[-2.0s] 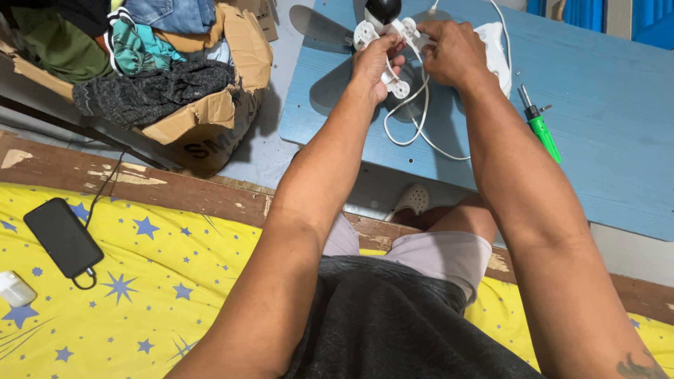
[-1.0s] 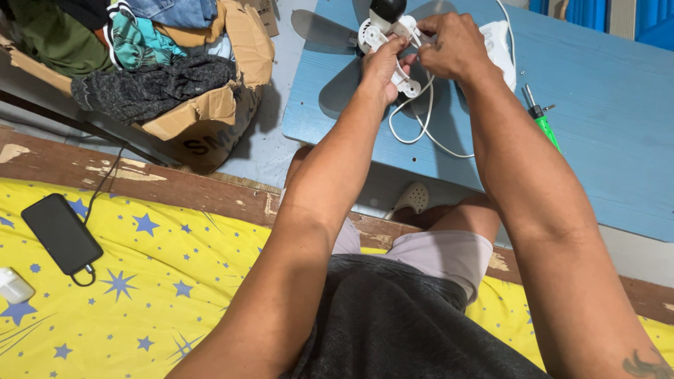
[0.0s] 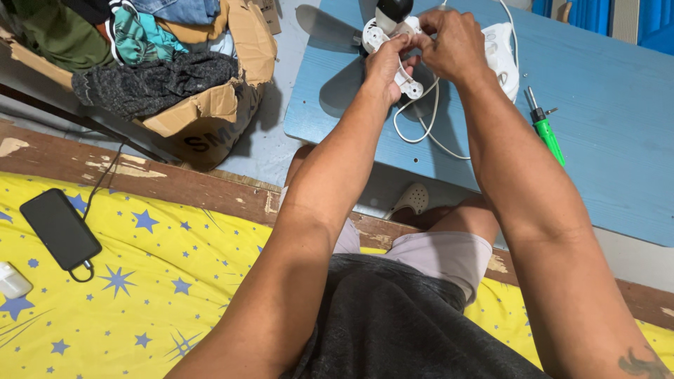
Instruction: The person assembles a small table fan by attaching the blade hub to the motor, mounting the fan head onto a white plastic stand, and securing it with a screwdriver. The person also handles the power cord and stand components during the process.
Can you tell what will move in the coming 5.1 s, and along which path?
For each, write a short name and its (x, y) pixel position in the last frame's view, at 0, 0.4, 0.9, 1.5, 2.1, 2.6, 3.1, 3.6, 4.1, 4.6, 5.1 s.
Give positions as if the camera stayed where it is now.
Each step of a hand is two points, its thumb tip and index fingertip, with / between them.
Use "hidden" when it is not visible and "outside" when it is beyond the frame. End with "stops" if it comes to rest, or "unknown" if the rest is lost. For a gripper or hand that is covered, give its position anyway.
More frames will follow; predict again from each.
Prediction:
white curved plastic stand arm: (401, 74) (399, 75) (404, 71) (411, 69) (411, 65) (410, 64) (407, 72) (419, 70) (420, 71) (428, 68) (433, 61)
left hand: (405, 38)/(406, 35) (412, 43)/(410, 38) (391, 40)/(413, 47) (397, 48)/(405, 46) (401, 52)/(400, 46) (409, 53)/(400, 46) (399, 51)/(401, 39) (406, 47)/(410, 40) (410, 49)/(414, 41) (411, 45)/(416, 39) (413, 43)/(417, 35)
right hand: (415, 38)/(417, 27) (413, 36)/(421, 28) (416, 35)/(423, 30) (417, 32)/(424, 28) (418, 33)/(426, 30) (418, 35)/(425, 31) (417, 35)/(424, 29) (415, 36)/(424, 31) (415, 36)/(422, 31) (430, 42)/(421, 29) (435, 39)/(422, 26)

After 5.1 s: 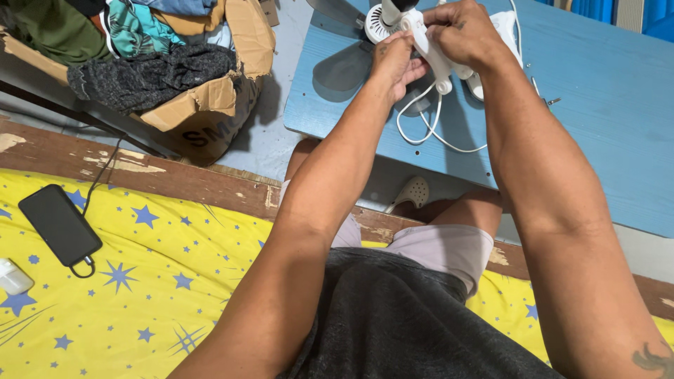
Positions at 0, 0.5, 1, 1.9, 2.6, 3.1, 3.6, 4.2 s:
white curved plastic stand arm: (432, 54) (428, 45) (427, 48) (418, 40) (417, 40) (419, 43) (416, 39) (422, 43)
left hand: (411, 35)/(416, 27) (407, 30)/(414, 24) (407, 35)/(415, 29) (397, 29)/(417, 24) (398, 28)/(423, 16) (400, 35)/(417, 29) stops
right hand: (433, 31)/(420, 18) (432, 33)/(414, 18) (437, 39)/(415, 22) (413, 48)/(419, 36) (416, 50)/(425, 23) (419, 49)/(419, 34) (418, 48)/(426, 24) (421, 58)/(430, 31)

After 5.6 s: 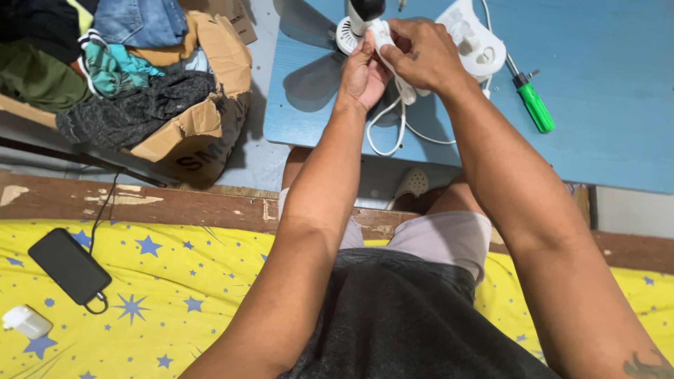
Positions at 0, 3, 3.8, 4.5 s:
small fan head with grey blades and cord: (354, 32) (431, 10) (433, 10) (432, 24)
white curved plastic stand arm: (393, 61) (480, 50) (467, 61) (467, 72)
small metal bolt with dark knob: (533, 74) (527, 87) (514, 76) hidden
left hand: (366, 36)/(379, 27) (455, 4)/(461, 6) (453, 17)/(471, 12) (453, 33)/(470, 26)
right hand: (385, 50)/(389, 31) (523, 90)/(523, 80) (509, 80)/(514, 77) (496, 32)/(493, 33)

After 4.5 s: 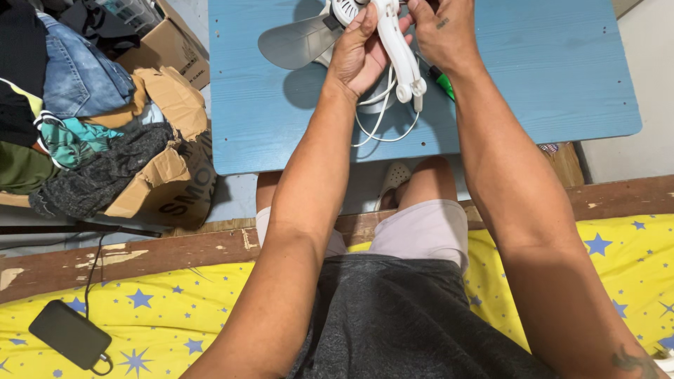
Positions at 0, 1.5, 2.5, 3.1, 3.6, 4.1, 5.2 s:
small fan head with grey blades and cord: (348, 9) outside (354, 10) (347, 8) (354, 10) (344, 9) (348, 5)
left hand: (369, 13)/outside (382, 4)/outside (381, 18)/(402, 5) (382, 7)/(399, 8) (377, 6)/(396, 7) stops
right hand: outside/(409, 1) outside (417, 7)/(419, 11) (414, 10)/(416, 18) (409, 12)/(410, 19) (411, 4)/(417, 12) (414, 9)/(406, 8)

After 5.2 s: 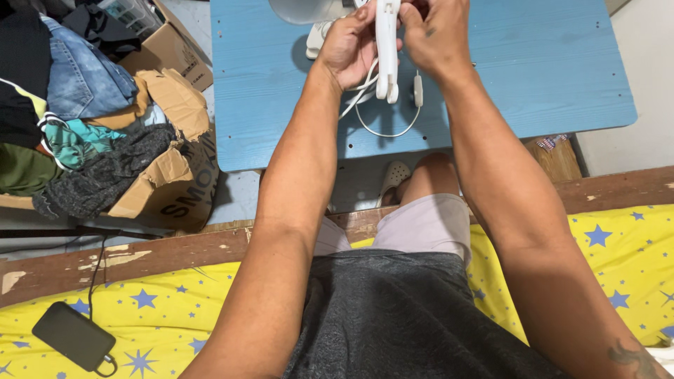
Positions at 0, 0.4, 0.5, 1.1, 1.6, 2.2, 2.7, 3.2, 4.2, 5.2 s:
small fan head with grey blades and cord: (342, 4) outside outside outside (361, 12) (371, 12) (373, 17) (377, 14) (379, 17) (386, 12)
white curved plastic stand arm: (386, 48) (388, 46) (384, 45) (398, 45) (422, 53) (428, 50) (430, 53) (424, 61) (430, 68) (434, 64)
left hand: (369, 7)/(391, 9) outside/(393, 4) outside/(395, 3) outside outside/(422, 15) (424, 5)/(427, 13) (424, 11)/(426, 18) (430, 4)/(427, 12) outside/(423, 9) (431, 3)/outside
right hand: (408, 7)/(400, 6) outside/(404, 2) outside/(406, 1) outside (419, 11)/(417, 6) (428, 10)/(425, 2) (427, 17)/(425, 4) (422, 18)/(422, 12) outside/(424, 9) outside

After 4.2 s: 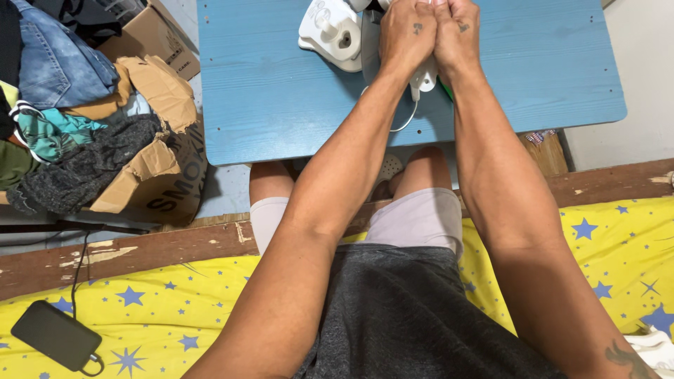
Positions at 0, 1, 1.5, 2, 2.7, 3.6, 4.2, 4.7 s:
small fan head with grey blades and cord: (377, 16) (384, 10) (381, 13) (396, 11) outside outside outside (383, 1)
white curved plastic stand arm: (427, 68) (431, 65) (429, 52) (434, 30) (452, 25) (435, 33) (415, 42) (402, 38)
left hand: outside/(421, 9) (429, 3)/outside (425, 9)/outside (433, 47)/(432, 24) (415, 31)/(429, 30) outside outside/(416, 4) outside/(406, 1)
right hand: outside/(422, 9) outside outside outside outside outside outside (445, 39)/(443, 37)

